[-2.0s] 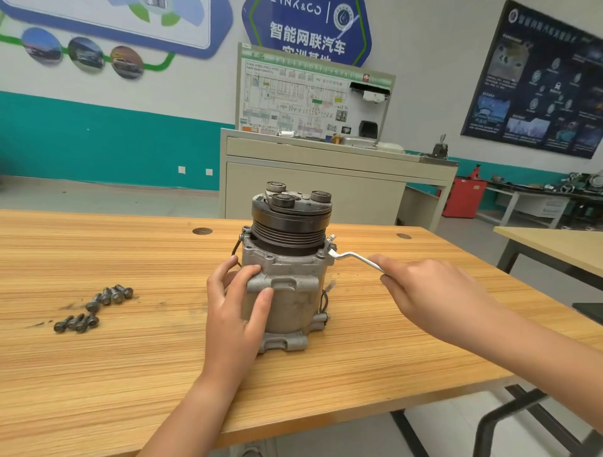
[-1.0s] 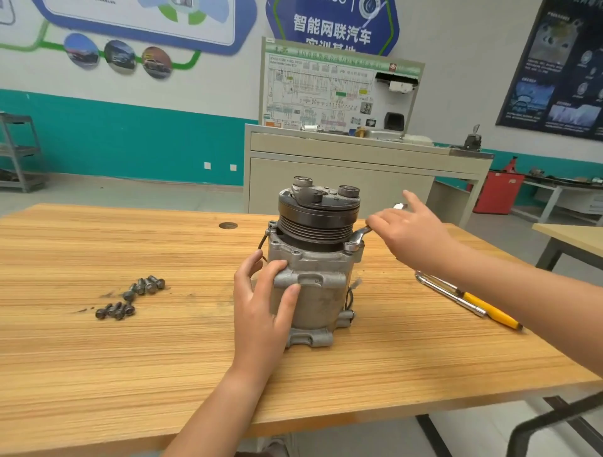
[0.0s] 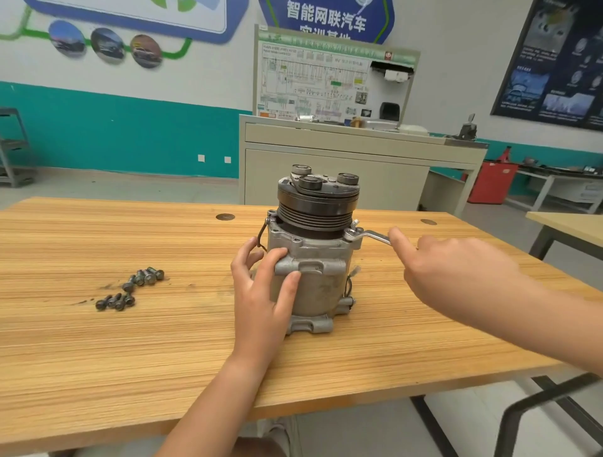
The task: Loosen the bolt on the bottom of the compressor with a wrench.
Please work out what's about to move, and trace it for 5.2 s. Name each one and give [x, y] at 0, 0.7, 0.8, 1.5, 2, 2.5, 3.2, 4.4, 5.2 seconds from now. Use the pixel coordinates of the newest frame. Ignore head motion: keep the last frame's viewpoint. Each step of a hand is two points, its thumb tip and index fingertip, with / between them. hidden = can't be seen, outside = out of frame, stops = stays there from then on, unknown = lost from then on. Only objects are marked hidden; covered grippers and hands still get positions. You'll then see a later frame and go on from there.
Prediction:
silver offset ring wrench: [419, 251] [409, 193] [421, 203] [421, 258] [426, 248] [422, 240] [404, 191] [404, 219] [415, 250]
right hand: [415, 251]/[382, 215] [400, 202]/[396, 183] [411, 213]/[404, 189] [425, 257]/[376, 208] [427, 246]/[371, 203] [389, 244]/[366, 208] [390, 194]/[384, 170] [407, 224]/[381, 212] [398, 242]/[375, 210]

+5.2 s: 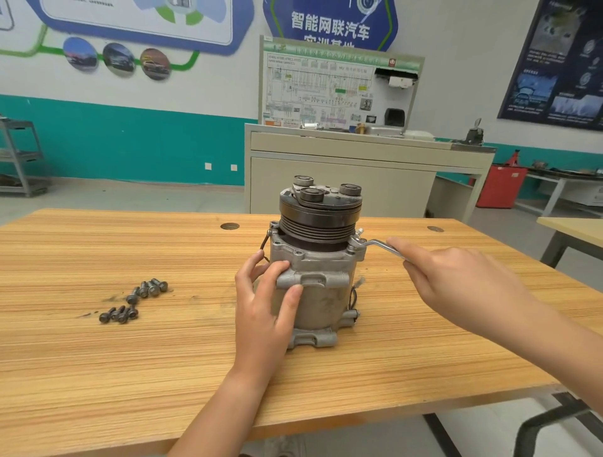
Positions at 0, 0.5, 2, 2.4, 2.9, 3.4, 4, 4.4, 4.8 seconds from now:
silver offset ring wrench: [419, 262] [436, 258] [437, 255] [385, 222] [424, 222] [436, 255] [426, 269] [425, 269] [431, 265]
right hand: [402, 254]/[378, 221] [400, 259]/[375, 220] [407, 248]/[373, 217] [407, 225]/[385, 220] [412, 231]/[403, 196] [423, 245]/[377, 213] [414, 264]/[374, 215] [412, 262]/[370, 215] [407, 259]/[370, 213]

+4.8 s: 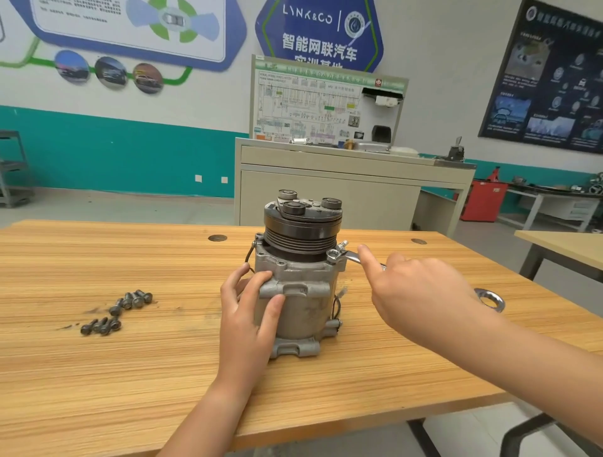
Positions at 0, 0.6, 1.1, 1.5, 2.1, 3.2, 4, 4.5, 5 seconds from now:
silver offset ring wrench: [405, 275] [407, 266] [380, 236] [393, 222] [409, 276] [399, 231] [407, 274] [409, 271] [354, 233]
right hand: [383, 269]/[350, 226] [386, 259]/[353, 235] [387, 234]/[361, 228] [384, 230]/[379, 212] [409, 275]/[364, 234] [393, 241]/[379, 208] [387, 275]/[355, 231] [405, 271]/[353, 227] [365, 239]/[354, 240]

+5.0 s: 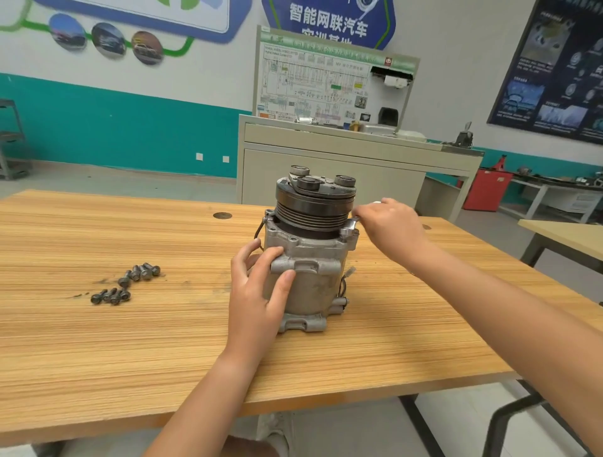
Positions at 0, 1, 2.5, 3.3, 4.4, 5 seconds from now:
silver offset ring wrench: [364, 213] [417, 258] [415, 202] [422, 248] [394, 222] [417, 200]
right hand: [374, 219]/[363, 220] [414, 255]/[373, 207] [401, 208]/[399, 180] [407, 241]/[377, 214] [394, 216]/[363, 207] [404, 206]/[399, 182]

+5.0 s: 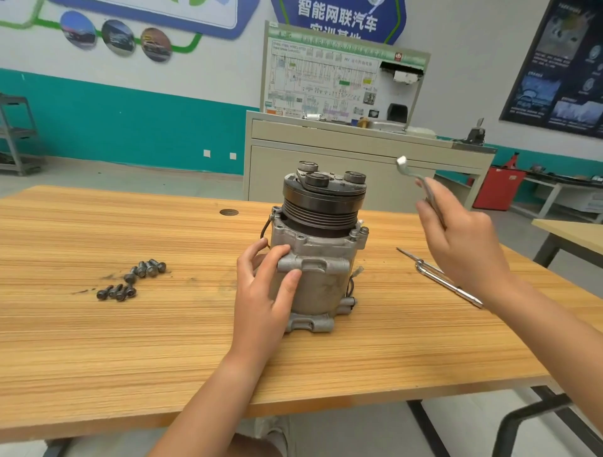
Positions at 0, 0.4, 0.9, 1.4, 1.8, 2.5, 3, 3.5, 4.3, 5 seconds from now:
silver offset ring wrench: [432, 198] [421, 257] [438, 252] [426, 241] [409, 215] [429, 213] [443, 256] [431, 231] [430, 245] [441, 253]
right hand: [417, 204]/[412, 179] [392, 240]/[376, 218] [403, 239]/[386, 212] [380, 236]/[391, 235] [403, 222]/[372, 196] [414, 220]/[404, 187] [428, 250]/[386, 203] [424, 234]/[386, 211] [412, 248]/[393, 218] [411, 253]/[380, 201]

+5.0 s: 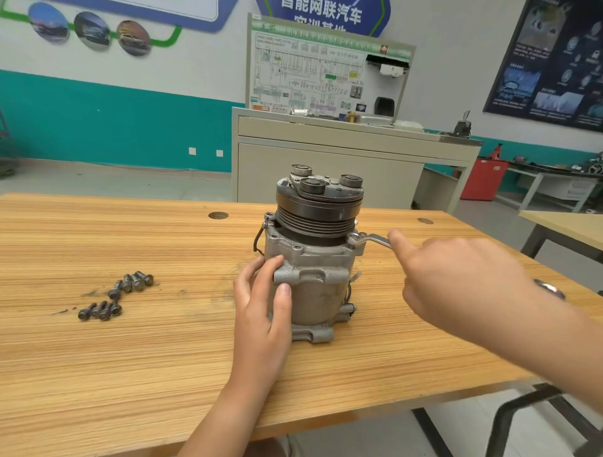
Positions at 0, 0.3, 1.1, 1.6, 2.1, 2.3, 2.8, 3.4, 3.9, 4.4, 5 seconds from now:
silver offset ring wrench: [445, 261] [430, 233] [436, 241] [440, 273] [445, 249] [426, 225] [402, 215] [439, 264] [440, 269] [440, 266] [443, 241]
left hand: [284, 285]/[292, 258] [284, 286]/[291, 259] [288, 288]/[293, 259] [291, 289]/[293, 259] [292, 290]/[292, 258] [291, 291]/[293, 260] [291, 290]/[292, 258] [288, 286]/[293, 260] [292, 288]/[292, 261] [301, 296]/[292, 255] [305, 299]/[295, 255]
right hand: [413, 260]/[379, 206] [435, 233]/[381, 204] [425, 249]/[400, 210] [442, 275]/[385, 215] [433, 243]/[373, 202] [437, 231]/[397, 212] [390, 213]/[383, 200] [421, 253]/[383, 210] [427, 262]/[383, 208] [422, 263]/[380, 210] [421, 235]/[368, 201]

